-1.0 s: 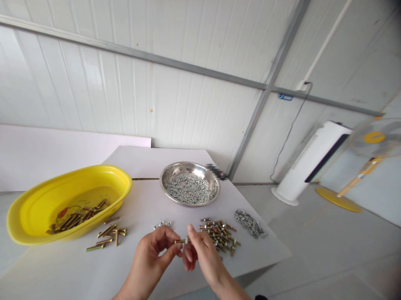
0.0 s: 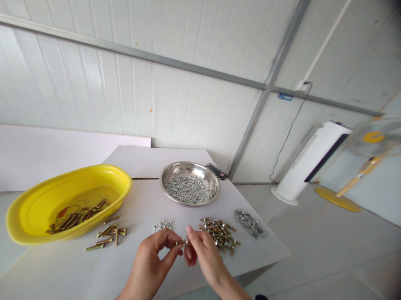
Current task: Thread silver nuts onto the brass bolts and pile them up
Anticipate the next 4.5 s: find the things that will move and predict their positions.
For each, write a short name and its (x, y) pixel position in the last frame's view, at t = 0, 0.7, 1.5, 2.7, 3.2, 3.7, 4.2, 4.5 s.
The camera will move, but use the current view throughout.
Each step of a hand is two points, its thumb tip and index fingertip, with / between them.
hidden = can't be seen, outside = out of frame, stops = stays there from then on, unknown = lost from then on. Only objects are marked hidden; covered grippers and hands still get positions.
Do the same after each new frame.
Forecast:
brass bolt: (181, 242) (176, 237) (180, 235) (232, 231) hidden hidden hidden hidden
silver nut: (187, 242) (181, 237) (183, 235) (231, 230) hidden hidden hidden hidden
left hand: (183, 246)/(182, 248) (181, 240)/(176, 240) (182, 239)/(176, 238) (178, 242)/(181, 236) (179, 244)/(181, 238) (142, 224)/(140, 219) (117, 232)/(112, 244) (118, 231)/(114, 241)
right hand: (188, 226)/(188, 258) (182, 234)/(182, 238) (185, 239)/(183, 231) (229, 224)/(228, 232) (240, 229)/(240, 237) (231, 229)/(227, 232) (187, 237)/(181, 237) (174, 241)/(168, 236)

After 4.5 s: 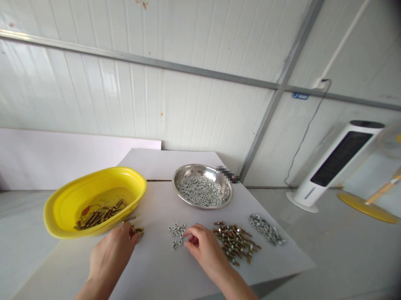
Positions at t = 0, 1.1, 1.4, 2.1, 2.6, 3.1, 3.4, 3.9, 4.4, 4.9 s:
brass bolt: (133, 234) (178, 233) (184, 237) (185, 238) (185, 237) (189, 243) (186, 236) stops
silver nut: (185, 238) (184, 234) (189, 235) (191, 237) (189, 237) (194, 242) (191, 235) stops
left hand: (137, 231)/(134, 240) (178, 235)/(176, 234) (187, 239)/(183, 237) (186, 242)/(188, 242) (185, 240)/(188, 243) (187, 243)/(190, 246) (188, 235)/(185, 237) stops
right hand: (190, 243)/(184, 238) (185, 238)/(183, 232) (191, 237)/(190, 229) (190, 239)/(188, 234) (189, 235)/(187, 235) (200, 226)/(193, 254) (191, 239)/(189, 231) (201, 224)/(195, 246) (191, 236)/(189, 237) (193, 234)/(191, 232)

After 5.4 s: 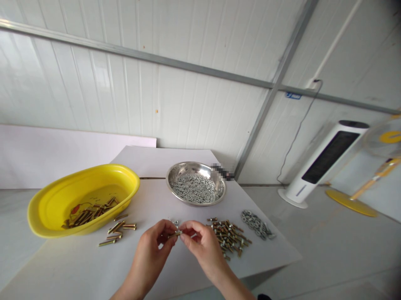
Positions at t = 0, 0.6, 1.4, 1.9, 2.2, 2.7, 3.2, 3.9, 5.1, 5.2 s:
brass bolt: (175, 233) (176, 233) (176, 238) (177, 232) (175, 234) (176, 235) (176, 233) (176, 238) (179, 242) (180, 242)
silver nut: (179, 232) (180, 232) (182, 237) (179, 231) (181, 231) (182, 232) (181, 232) (183, 237) (185, 242) (186, 241)
left hand: (177, 237)/(177, 234) (177, 235)/(178, 233) (179, 239)/(183, 239) (180, 232)/(179, 233) (180, 236)/(179, 235) (180, 237)/(181, 237) (181, 235)/(179, 235) (179, 239)/(181, 241) (181, 243)/(184, 243) (181, 244)/(184, 244)
right hand: (181, 235)/(179, 230) (187, 226)/(182, 238) (183, 230)/(185, 248) (181, 237)/(179, 228) (181, 234)/(180, 231) (188, 226)/(183, 235) (181, 236)/(179, 229) (190, 223)/(185, 251) (185, 226)/(187, 254) (187, 224)/(187, 254)

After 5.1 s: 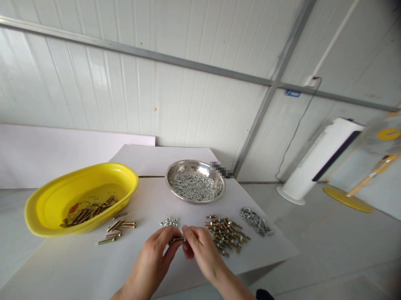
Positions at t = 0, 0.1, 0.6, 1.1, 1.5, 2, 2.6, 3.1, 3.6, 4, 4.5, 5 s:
brass bolt: (179, 239) (179, 239) (176, 233) (182, 241) (181, 228) (184, 240) (192, 244) (226, 230) (244, 227) hidden hidden hidden
silver nut: (184, 239) (185, 238) (181, 232) (188, 241) (183, 229) (190, 241) (197, 243) (225, 229) (246, 227) hidden hidden hidden
left hand: (180, 240)/(183, 240) (180, 241)/(183, 241) (178, 236)/(179, 236) (183, 243)/(187, 241) (183, 229)/(180, 233) (189, 243)/(186, 241) (195, 247)/(194, 246) (192, 243)/(191, 230) (193, 244)/(191, 236) (185, 250)/(189, 250) (126, 235)/(131, 231) (107, 244)/(114, 241)
right hand: (184, 224)/(186, 251) (186, 222)/(186, 251) (180, 235)/(179, 230) (191, 224)/(193, 254) (188, 236)/(184, 226) (190, 233)/(189, 241) (201, 235)/(195, 238) (227, 233)/(223, 230) (248, 227)/(243, 225) (235, 222)/(232, 222) (194, 232)/(189, 232) (167, 245)/(164, 241)

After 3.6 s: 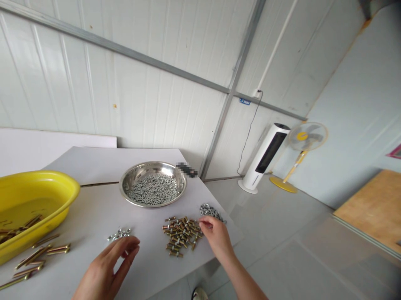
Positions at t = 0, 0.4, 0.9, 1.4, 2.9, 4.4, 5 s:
brass bolt: (13, 283) (13, 283) (19, 281) (25, 279) (114, 245) (116, 243) (116, 240)
silver nut: hidden hidden hidden (106, 258) (121, 241) (123, 240) (122, 238)
left hand: (137, 255)/(137, 246) (126, 265)/(132, 263) (44, 266)/(56, 258) (7, 287)/(23, 280) (107, 250)/(102, 249) (110, 249)/(106, 248) (108, 247)/(103, 247)
right hand: (201, 222)/(198, 221) (188, 220)/(186, 220) (144, 240)/(137, 242) (109, 264)/(104, 260) (118, 248)/(124, 234) (117, 245)/(123, 236) (120, 243)/(124, 232)

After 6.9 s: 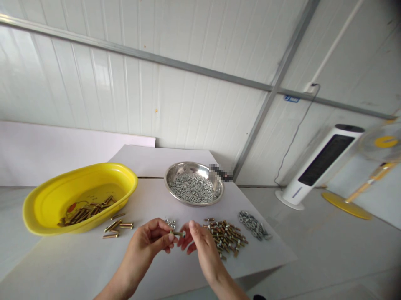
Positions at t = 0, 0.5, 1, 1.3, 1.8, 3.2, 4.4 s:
left hand: (178, 236)/(172, 234) (177, 232)/(173, 233) (172, 224)/(169, 255) (176, 229)/(171, 249) (174, 227)/(168, 246) (171, 226)/(166, 248) (170, 224)/(166, 244)
right hand: (191, 220)/(180, 239) (181, 232)/(181, 228) (179, 237)/(178, 232) (180, 232)/(180, 229) (180, 235)/(183, 217) (177, 242)/(176, 233) (179, 236)/(178, 226)

